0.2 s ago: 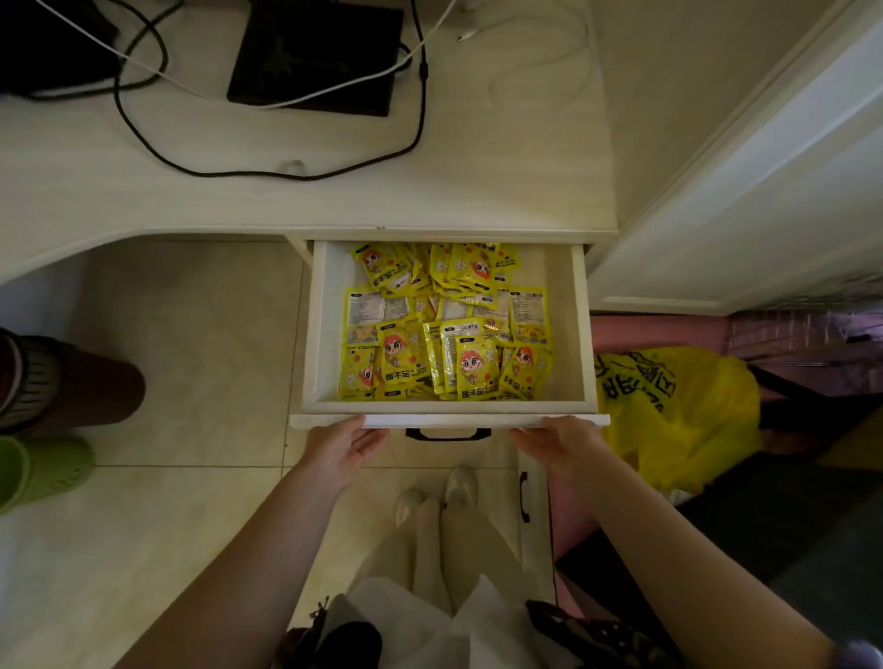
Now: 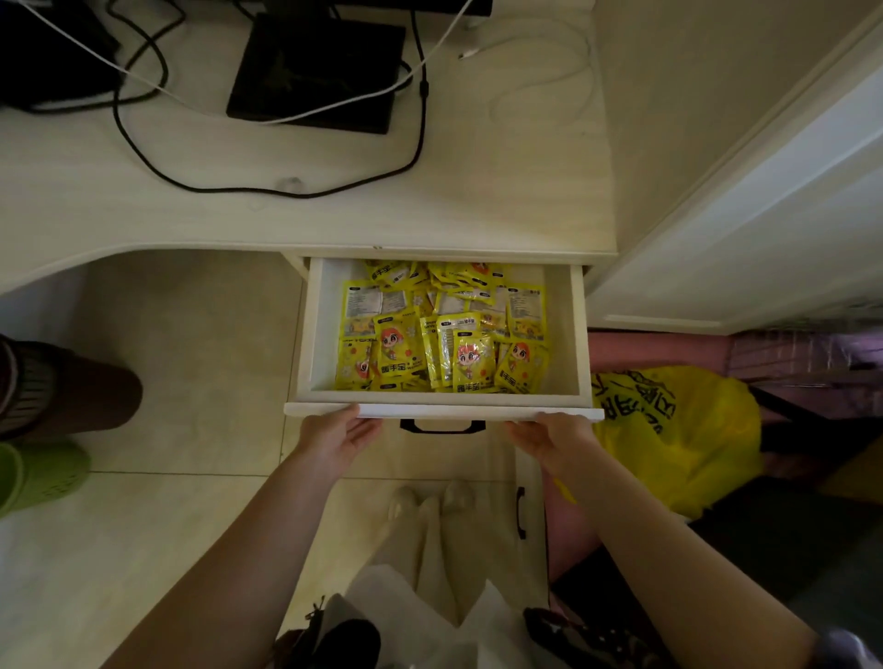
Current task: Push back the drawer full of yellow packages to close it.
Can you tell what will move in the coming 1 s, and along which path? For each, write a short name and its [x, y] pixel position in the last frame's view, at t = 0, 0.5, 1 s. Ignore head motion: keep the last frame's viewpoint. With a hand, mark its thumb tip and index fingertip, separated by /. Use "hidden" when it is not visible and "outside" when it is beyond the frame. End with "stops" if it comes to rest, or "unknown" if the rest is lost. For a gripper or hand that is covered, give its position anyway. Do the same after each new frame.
white drawer of yellow packages: [444, 337] [445, 300] [445, 270]
left hand: [364, 411]/[362, 407] [365, 325]/[363, 326] [369, 278]/[369, 282]
right hand: [530, 421]/[532, 414] [525, 339]/[525, 335] [520, 286]/[517, 278]

